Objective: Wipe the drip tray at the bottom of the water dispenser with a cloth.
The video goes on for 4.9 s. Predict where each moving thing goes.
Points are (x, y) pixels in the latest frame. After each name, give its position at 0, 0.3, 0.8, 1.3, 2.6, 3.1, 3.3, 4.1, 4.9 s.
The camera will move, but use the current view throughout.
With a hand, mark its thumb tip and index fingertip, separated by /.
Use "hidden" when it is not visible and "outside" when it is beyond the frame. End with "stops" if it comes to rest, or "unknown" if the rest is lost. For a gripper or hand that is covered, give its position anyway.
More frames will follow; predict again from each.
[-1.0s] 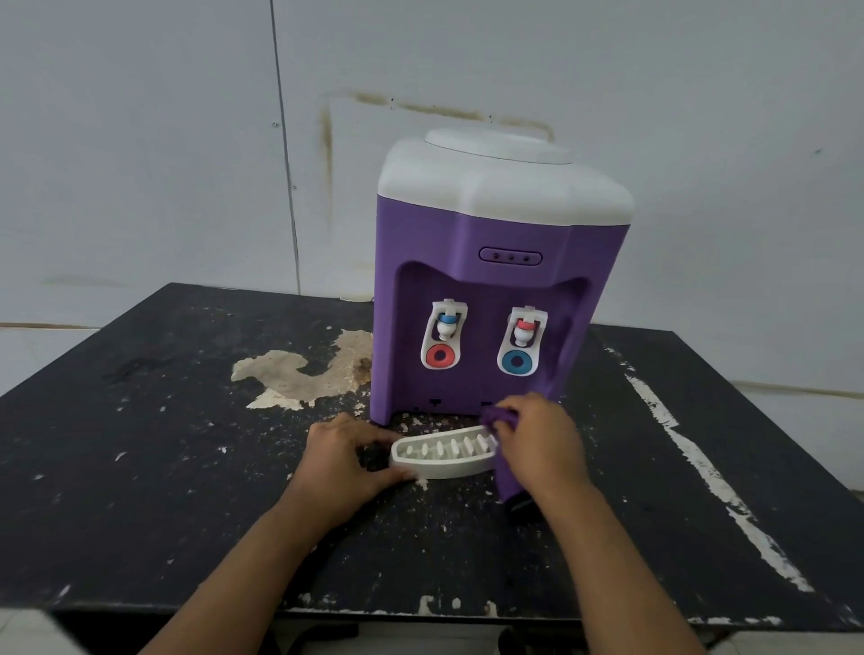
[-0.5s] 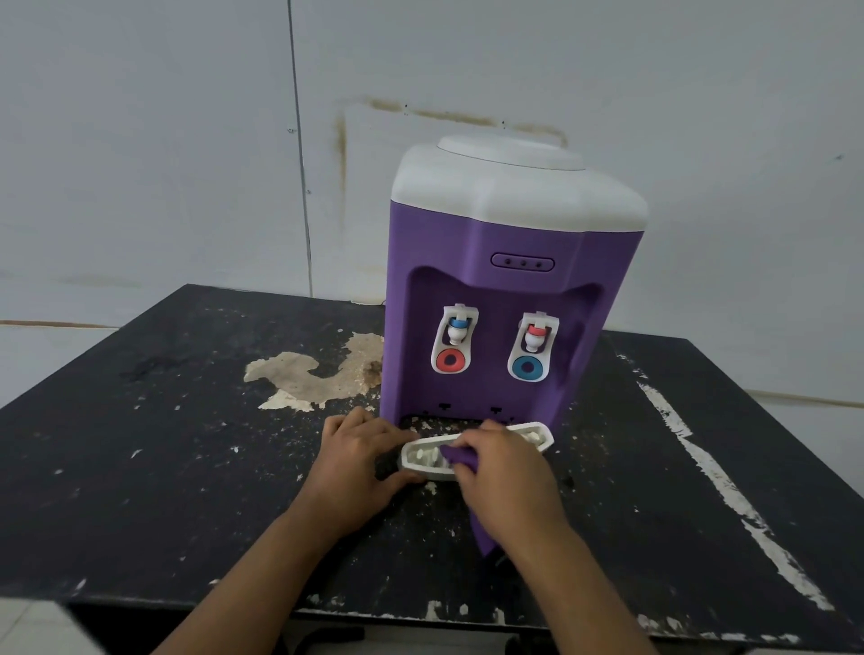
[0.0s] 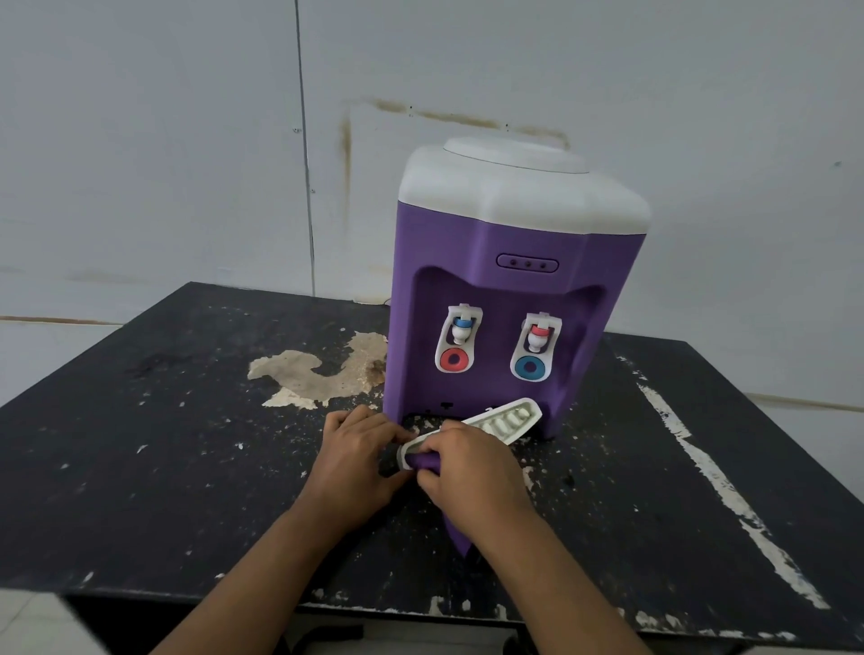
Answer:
white drip tray: (473, 429) (472, 430) (472, 428) (484, 422) (462, 445) (479, 436) (485, 434) (488, 428) (520, 462)
purple cloth: (445, 508) (435, 516) (434, 510) (449, 502) (503, 452) (560, 492) (556, 492) (549, 490) (492, 409)
left hand: (414, 472)/(413, 443) (406, 475)/(408, 451) (405, 472)/(408, 449) (416, 469)/(410, 443) (422, 465)/(414, 431) (415, 439)/(406, 417) (417, 430)/(397, 426) (440, 427)/(390, 402) (465, 351)/(473, 376)
right hand: (419, 455)/(414, 442) (409, 453)/(409, 442) (401, 454)/(404, 447) (408, 452)/(408, 445) (503, 414)/(502, 409) (521, 436)/(562, 452) (523, 452)/(553, 447) (535, 433)/(564, 427) (487, 349)/(491, 333)

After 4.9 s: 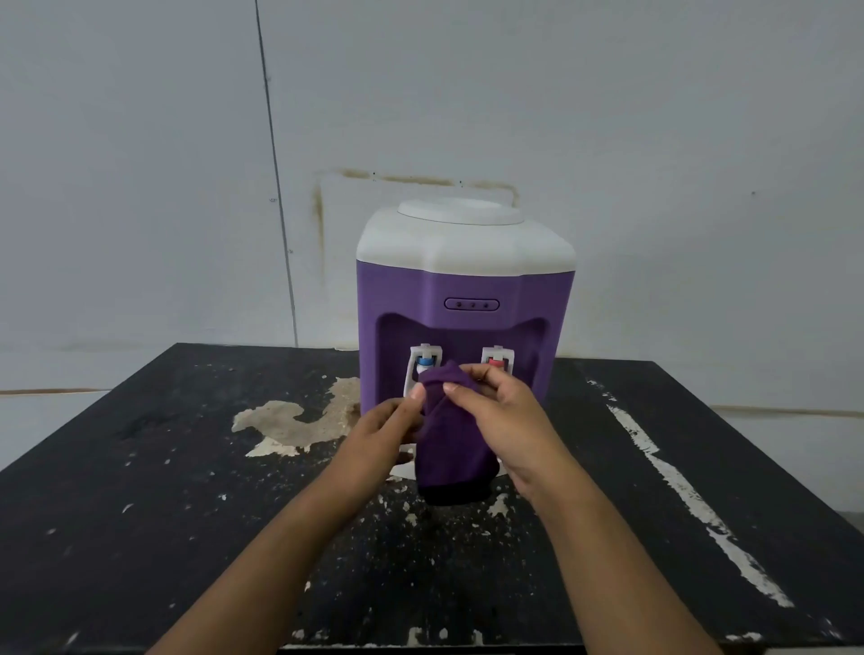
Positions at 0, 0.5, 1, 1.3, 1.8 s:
purple cloth: (452, 438) (415, 428) (415, 415) (413, 445) (331, 450)
left hand: (421, 387)/(435, 409) (417, 368)/(424, 357) (407, 356)/(413, 352) (391, 389)/(410, 370) (306, 395)/(315, 383)
right hand: (444, 383)/(447, 369) (427, 393)/(436, 352) (427, 383)/(437, 381) (428, 395)/(443, 373) (378, 424)/(371, 403)

